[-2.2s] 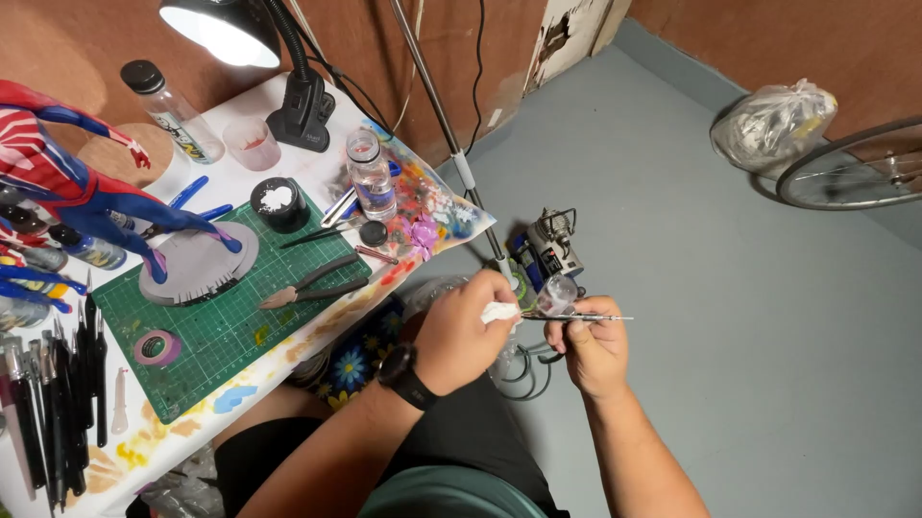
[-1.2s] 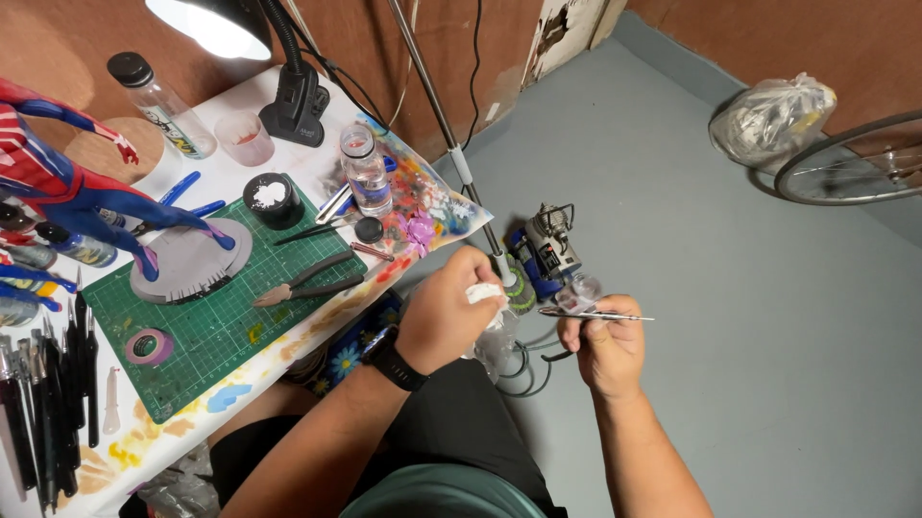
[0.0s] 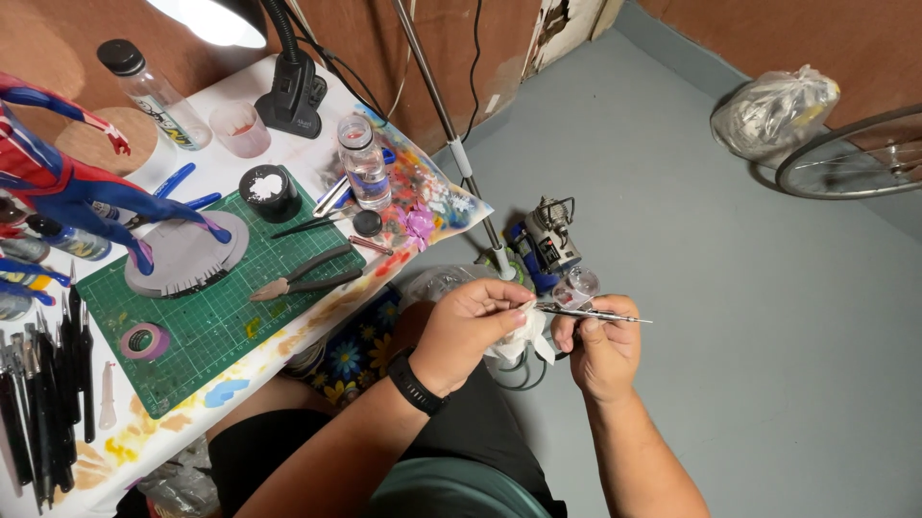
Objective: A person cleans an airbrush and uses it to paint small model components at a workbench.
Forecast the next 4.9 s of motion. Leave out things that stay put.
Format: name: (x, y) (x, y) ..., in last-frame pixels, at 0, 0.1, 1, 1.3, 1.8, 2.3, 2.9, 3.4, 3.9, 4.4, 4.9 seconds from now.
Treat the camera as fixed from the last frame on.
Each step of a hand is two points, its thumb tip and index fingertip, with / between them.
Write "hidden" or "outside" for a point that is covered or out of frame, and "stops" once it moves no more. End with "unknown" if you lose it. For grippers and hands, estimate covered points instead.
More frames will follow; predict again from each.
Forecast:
silver airbrush with clear paint cup: (582, 311) (579, 313) (578, 318) (577, 330) (574, 337) (600, 319) (590, 315) (584, 317) (627, 301) (633, 301) (624, 300)
white tissue: (526, 334) (526, 334) (499, 362) (490, 372) (480, 384) (495, 356) (512, 347) (510, 354) (512, 345) (523, 352) (529, 353)
left hand: (526, 313)/(530, 294) (526, 317)/(529, 293) (521, 297)/(519, 305) (518, 322)/(522, 324) (507, 341)/(521, 342) (510, 317)/(516, 312) (526, 313)/(532, 303) (524, 313)/(533, 309) (517, 298)/(526, 292) (534, 304)/(538, 296) (540, 306)/(546, 299)
right hand: (593, 320)/(593, 302) (589, 322)/(590, 304) (587, 328)/(587, 310) (586, 337)/(590, 321) (583, 345)/(583, 330) (616, 325)/(612, 311) (603, 325)/(603, 306) (595, 326)/(596, 310) (648, 313)/(644, 298) (657, 312)/(651, 295) (647, 312)/(640, 295)

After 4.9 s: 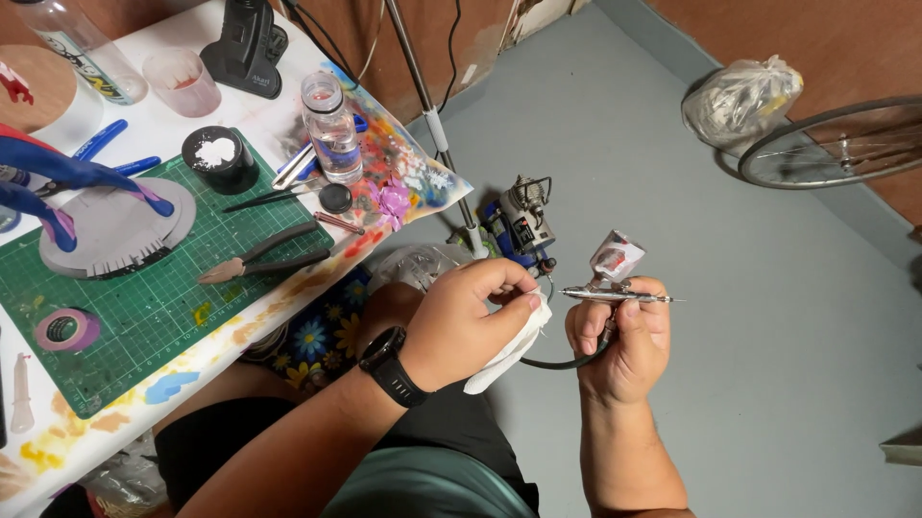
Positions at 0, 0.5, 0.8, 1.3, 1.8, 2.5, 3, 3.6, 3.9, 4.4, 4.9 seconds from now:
silver airbrush with clear paint cup: (611, 291) (601, 291) (597, 292) (598, 292) (600, 296) (597, 299) (599, 301) (596, 306) (582, 304) stops
white tissue: (514, 347) (520, 344) (522, 345) (517, 346) (530, 325) (533, 326) (524, 329) (514, 318) stops
left hand: (527, 297)/(533, 290) (531, 296)/(540, 288) (533, 295)/(542, 288) (528, 292)/(534, 289) (525, 296)/(531, 291) (528, 297)/(537, 286) (525, 289)/(532, 279) (508, 277)/(514, 269) (513, 277)/(520, 269) stops
right hand: (634, 303)/(628, 286) (624, 303)/(618, 286) (621, 302)/(615, 285) (620, 304)/(615, 287) (623, 304)/(616, 286) (622, 310)/(617, 290) (616, 313)/(619, 291) (608, 321)/(615, 297) (589, 319)/(595, 297) (590, 317)/(597, 300) (592, 313)/(605, 301)

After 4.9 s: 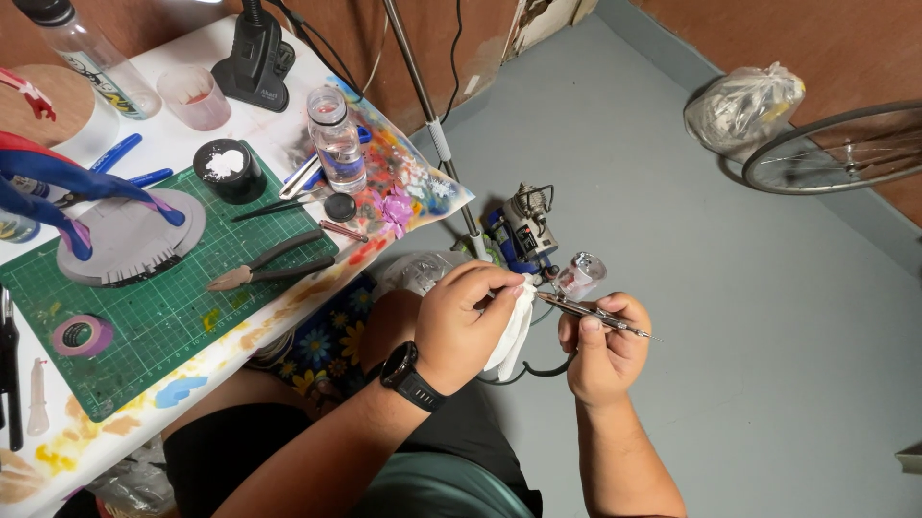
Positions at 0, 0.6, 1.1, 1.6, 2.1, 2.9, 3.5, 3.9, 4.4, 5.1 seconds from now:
left hand: (512, 283)/(521, 274) (509, 281)/(518, 274) (510, 281)/(520, 275) (509, 282)/(519, 274) (513, 284)/(520, 275) (512, 293)/(519, 283) (522, 312)/(514, 306) (512, 306)/(504, 330) (518, 306)/(504, 332) (522, 307)/(515, 311)

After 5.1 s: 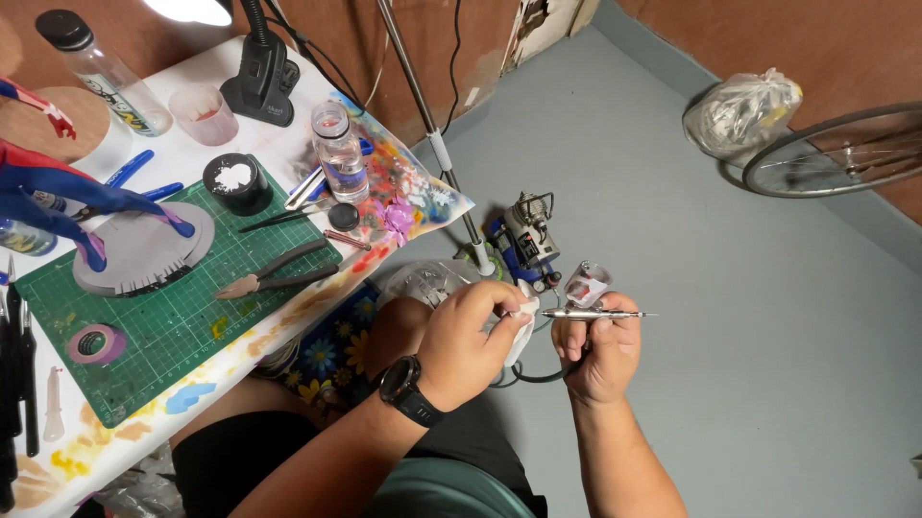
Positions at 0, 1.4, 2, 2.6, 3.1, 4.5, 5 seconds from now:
silver airbrush with clear paint cup: (589, 311) (609, 315) (597, 321) (596, 328) (600, 332) (569, 312) (555, 300)
white tissue: (521, 325) (508, 332) (526, 352) (533, 371) (537, 377) (534, 377) (534, 361)
left hand: (521, 310)/(514, 313) (504, 301)/(488, 298) (524, 321)/(514, 304) (535, 340)/(534, 319) (538, 347)/(536, 335) (553, 314)/(558, 313) (545, 293)/(548, 297)
right hand: (604, 318)/(605, 302) (622, 325)/(624, 311) (612, 330)/(617, 316) (612, 336)/(614, 320) (613, 345)/(594, 343) (571, 319)/(580, 311) (605, 323)/(610, 319)

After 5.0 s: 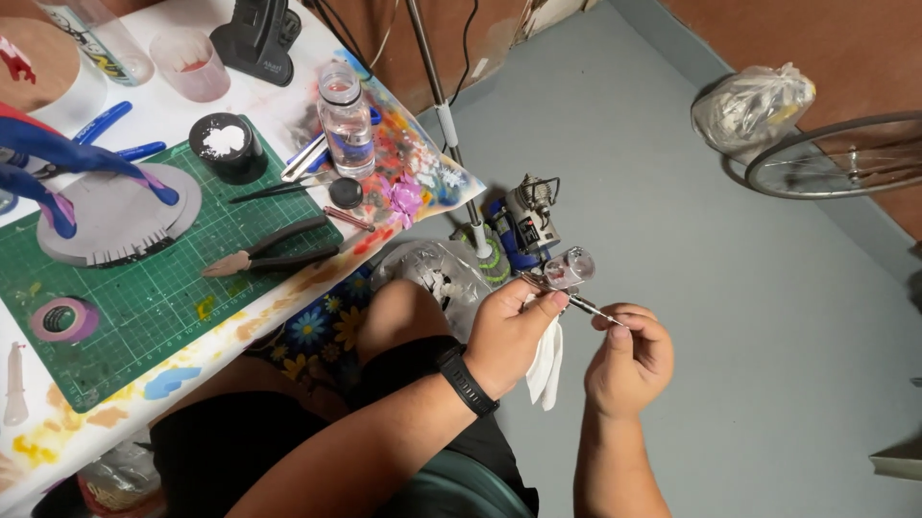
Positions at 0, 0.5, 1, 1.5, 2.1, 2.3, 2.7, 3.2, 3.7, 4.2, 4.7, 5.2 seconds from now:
silver airbrush with clear paint cup: (571, 296) (559, 298) (554, 299) (556, 304) stops
white tissue: (546, 360) (535, 367) (528, 373) stops
left hand: (563, 290)/(564, 294) (564, 294)/(558, 294) (554, 300)/(552, 306) (551, 305)/(555, 307) (551, 309)/(552, 313) (552, 310)/(555, 310) (549, 307)/(550, 309) (552, 309)/(551, 312) (548, 306)/(547, 313) (547, 307)/(542, 317) (547, 305)/(547, 311) (547, 306)/(539, 317)
right hand: (620, 323)/(625, 319) (604, 326)/(604, 332) (601, 334)/(601, 338) (603, 335)/(582, 338) (595, 338)/(579, 338) (584, 337)/(590, 336) (598, 338)/(592, 346) (603, 338)/(601, 347) (601, 339)/(599, 347) (594, 339)/(591, 348) (598, 339)/(595, 344) (604, 340)/(600, 351)

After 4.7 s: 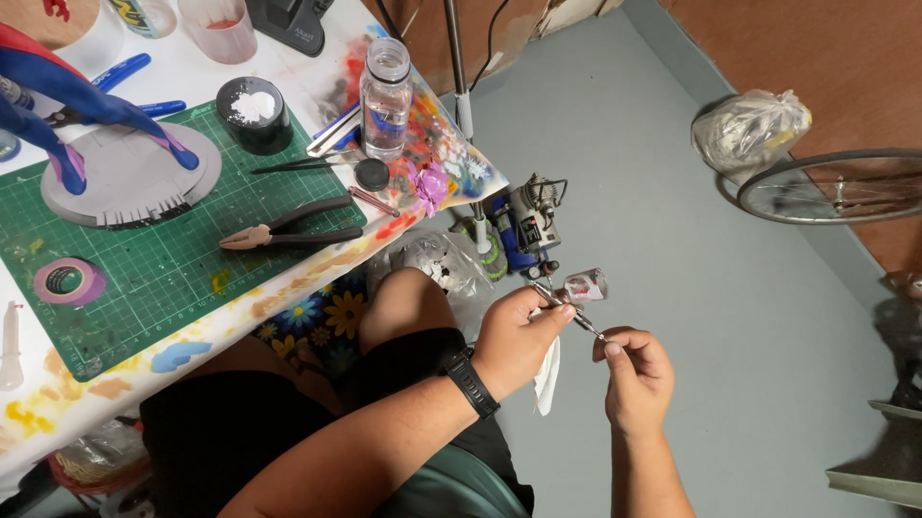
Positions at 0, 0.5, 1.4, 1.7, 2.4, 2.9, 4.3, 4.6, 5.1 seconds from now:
silver airbrush with clear paint cup: (571, 309) (570, 309) (568, 308) (567, 310) (565, 309) (568, 311) (596, 313) (611, 320) (602, 322)
white tissue: (547, 374) (548, 376) (544, 376) (543, 376) (541, 375) (544, 377) (567, 370) (553, 343) (555, 350)
left hand: (567, 308)/(566, 314) (567, 308)/(558, 319) (565, 309)/(557, 318) (565, 307)/(560, 317) (562, 305)/(551, 322) (565, 308)/(557, 322) (586, 342)/(579, 315) (555, 312)/(544, 291) (558, 312)/(552, 292)
right hand: (612, 345)/(609, 350) (618, 347)/(612, 357) (608, 345)/(602, 355) (607, 344)/(603, 355) (606, 345)/(602, 356) (610, 347)/(605, 359) (600, 325)/(613, 311) (614, 329)/(628, 314) (601, 330)/(617, 315)

